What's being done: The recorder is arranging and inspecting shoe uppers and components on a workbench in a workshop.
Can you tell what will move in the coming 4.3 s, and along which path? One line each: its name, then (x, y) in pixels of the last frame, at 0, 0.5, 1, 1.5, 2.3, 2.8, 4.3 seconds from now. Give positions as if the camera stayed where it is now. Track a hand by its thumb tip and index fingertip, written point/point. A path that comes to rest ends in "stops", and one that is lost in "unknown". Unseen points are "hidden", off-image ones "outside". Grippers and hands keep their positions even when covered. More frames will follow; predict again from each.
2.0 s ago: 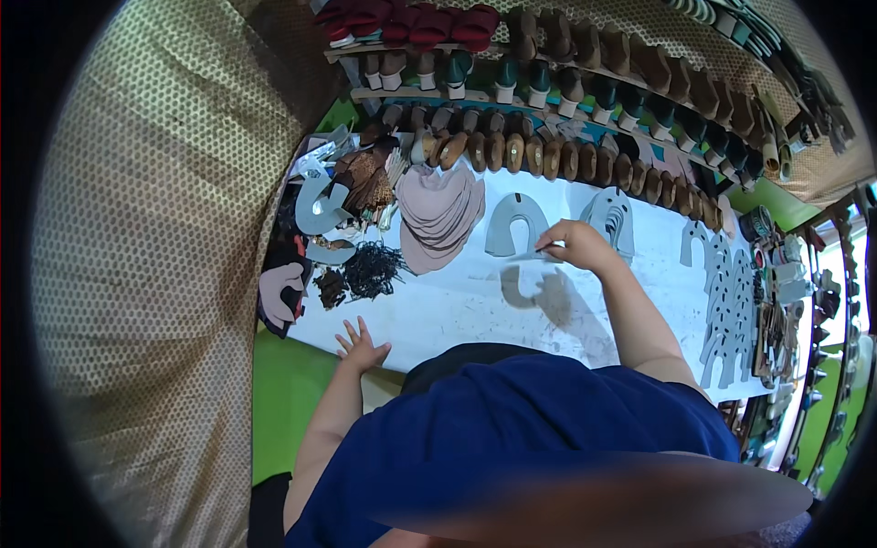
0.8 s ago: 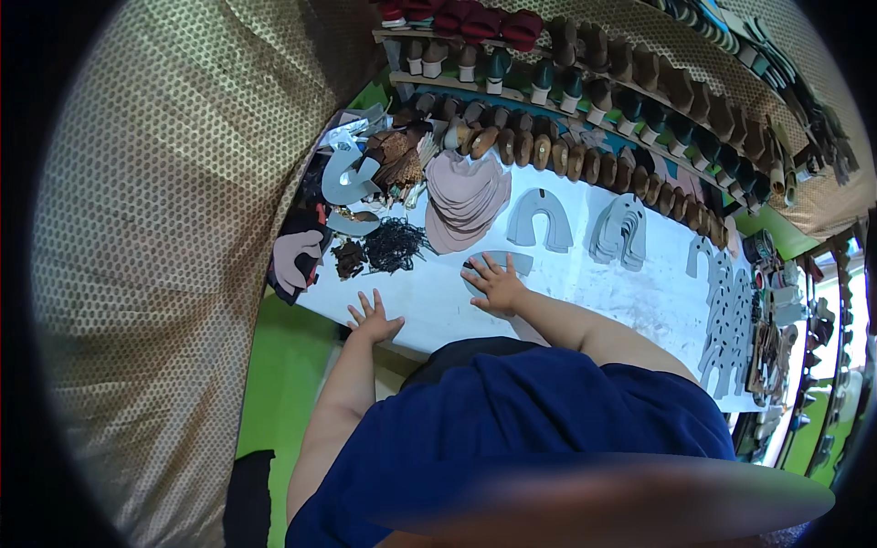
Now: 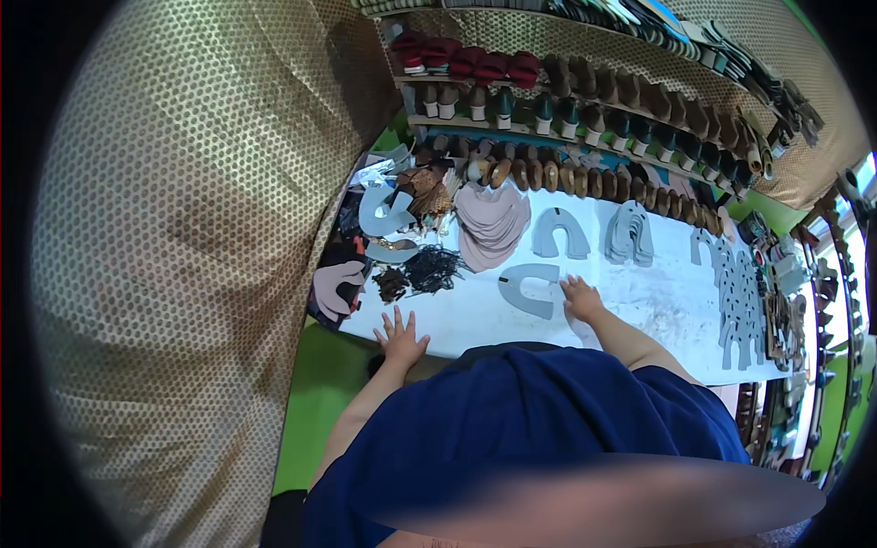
small dark strip: hidden hidden hidden (453, 282) (543, 292) (518, 284) (520, 278)
left hand: (428, 341)/(410, 313) (388, 301)/(384, 289) (389, 287)/(387, 285) (447, 283)/(447, 280) (515, 298)/(510, 276) (497, 319)/(489, 294) (505, 298)/(498, 292)
right hand: (566, 305)/(562, 282) (562, 318)/(564, 293) (559, 330)/(563, 304) (496, 291)/(497, 282) (540, 299)/(542, 297) (523, 286)/(523, 284) (527, 299)/(517, 285)

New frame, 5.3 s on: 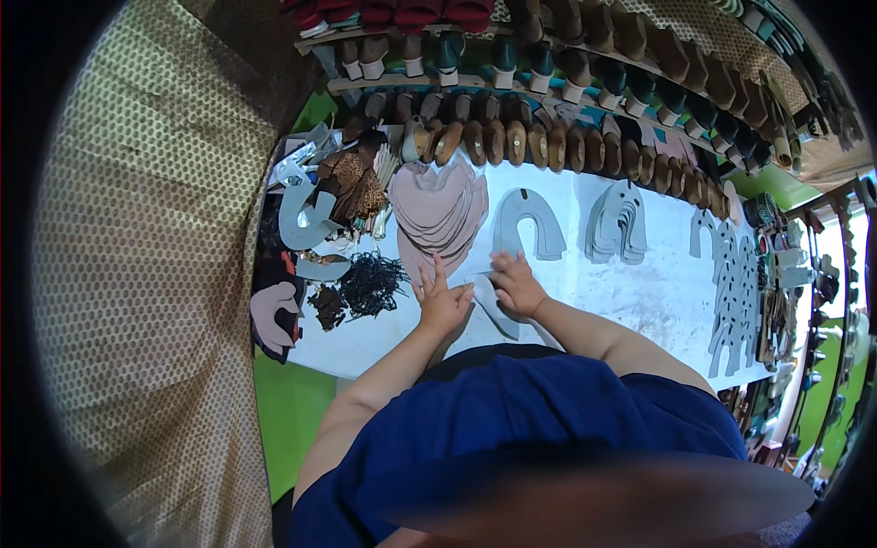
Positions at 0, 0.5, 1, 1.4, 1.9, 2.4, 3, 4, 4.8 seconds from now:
right hand: (494, 299)/(488, 282) (491, 295)/(487, 283) (495, 285)/(488, 267) (482, 289)/(477, 282) (479, 287)/(479, 287) (484, 298)/(474, 285) (489, 309)/(477, 289) (492, 303)/(482, 287) (492, 296)/(484, 287)

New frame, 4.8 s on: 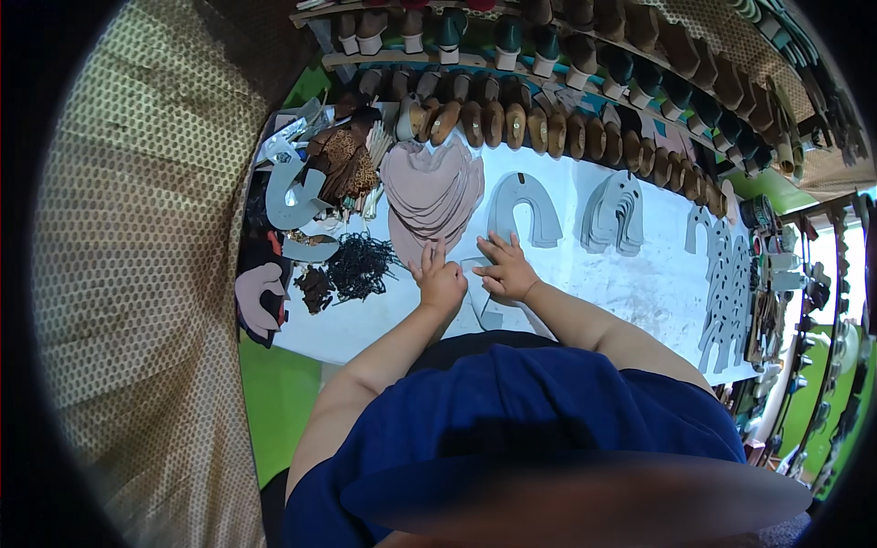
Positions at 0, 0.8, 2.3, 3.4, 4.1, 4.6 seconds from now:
grey U-shaped shoe upper: (477, 290) (476, 286) (461, 286) stops
left hand: (460, 275)/(457, 277) (456, 277)/(454, 278) (446, 287)/(449, 286) (418, 313)/(408, 282) (311, 306)/(302, 294) (310, 293)/(308, 291)
right hand: (485, 282)/(477, 272) (485, 280)/(475, 262) (481, 282)/(467, 262) (479, 275)/(474, 246) (515, 274)/(524, 250) (527, 289)/(541, 267)

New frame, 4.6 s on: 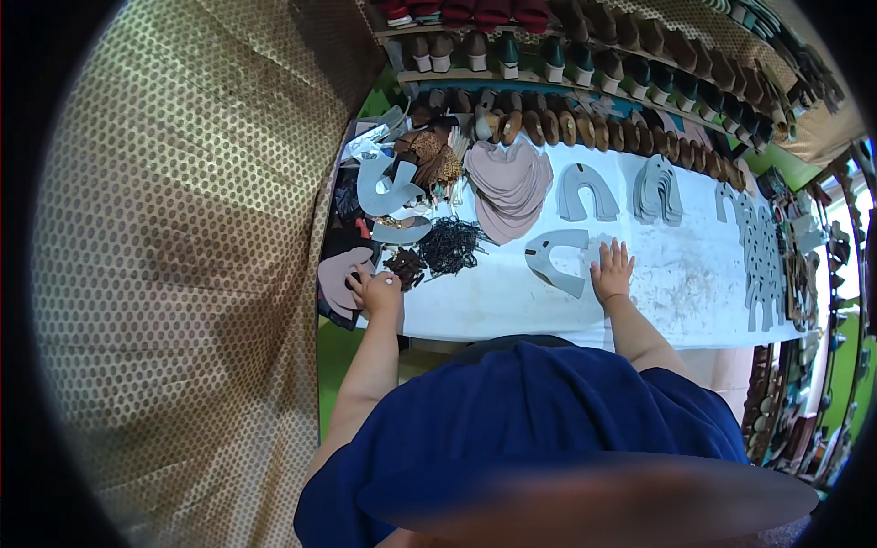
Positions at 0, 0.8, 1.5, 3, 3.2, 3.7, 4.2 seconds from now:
small dark strip: hidden (393, 275) (477, 270) (545, 265) (549, 273) stops
left hand: (395, 279)/(392, 278) (394, 278)/(391, 273) (463, 271)/(461, 269) (520, 305)/(536, 279) (521, 306)/(535, 279) unknown
right hand: (594, 265)/(604, 244) (596, 268)/(605, 249) (546, 267)/(547, 252) (547, 268)/(549, 268) (551, 276)/(555, 275) (576, 285)/(581, 274) (552, 276)/(556, 270)

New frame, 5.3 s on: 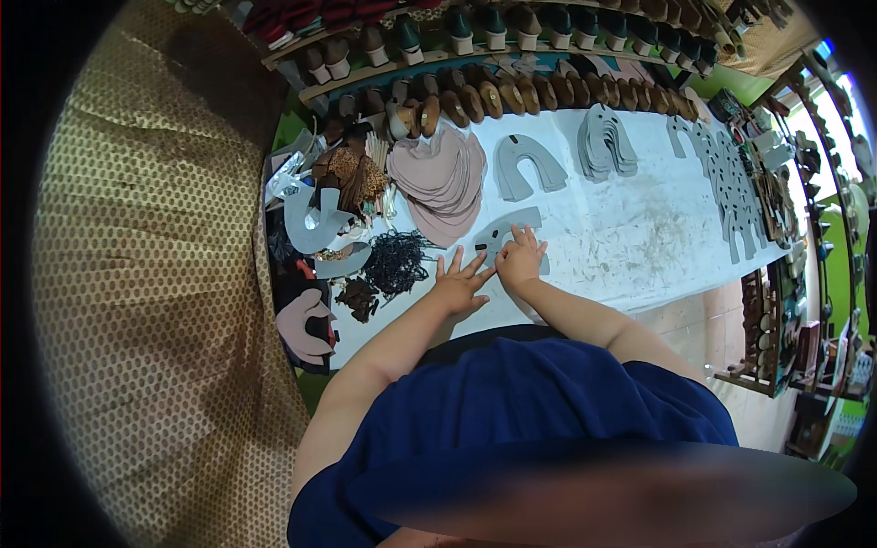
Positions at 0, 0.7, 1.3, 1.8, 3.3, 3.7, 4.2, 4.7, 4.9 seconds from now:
grey U-shaped shoe upper: (489, 244) (489, 244) (490, 244) (495, 237) (506, 249) stops
right hand: (501, 256)/(504, 257) (508, 279)/(503, 260) (507, 281)/(500, 258) (507, 279)/(501, 257) (512, 267)/(524, 244) (513, 268)/(511, 253) (513, 269)/(511, 254) (520, 262)/(521, 238) (519, 260)/(522, 235)

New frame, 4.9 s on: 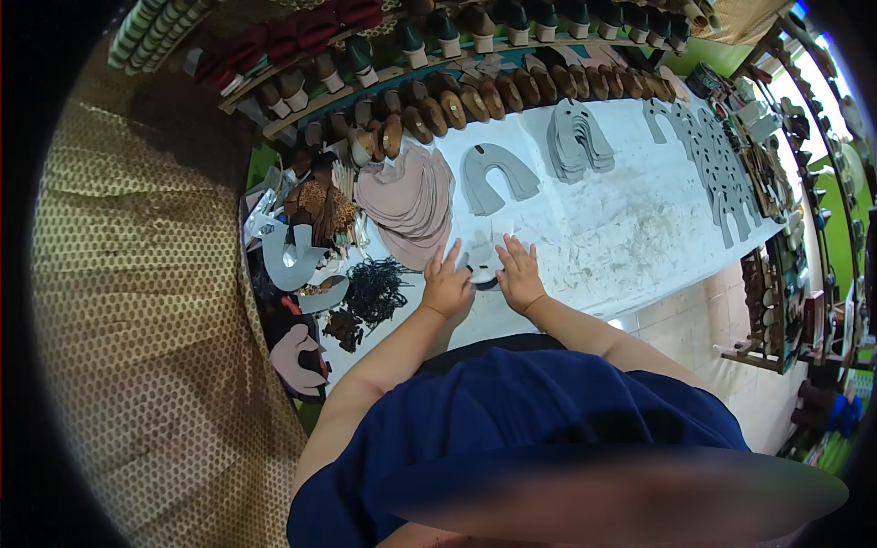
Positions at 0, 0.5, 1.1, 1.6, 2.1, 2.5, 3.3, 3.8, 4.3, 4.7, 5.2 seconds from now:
grey U-shaped shoe upper: (482, 269) (466, 271) (466, 260) (472, 249) (455, 266) stops
left hand: (474, 286)/(468, 277) (461, 275)/(450, 272) (455, 258)/(450, 247) (475, 286)/(468, 250) (405, 331)/(377, 307) (383, 331)/(346, 333) (383, 335)/(349, 334) unknown
right hand: (499, 274)/(498, 248) (496, 278)/(498, 247) (496, 275)/(502, 241) (496, 273)/(502, 241) (494, 282)/(491, 249) (481, 302)/(466, 265) (491, 289)/(464, 267) (483, 294)/(457, 263) (480, 295)/(456, 261) (485, 300)/(458, 271) (478, 291)/(453, 263)

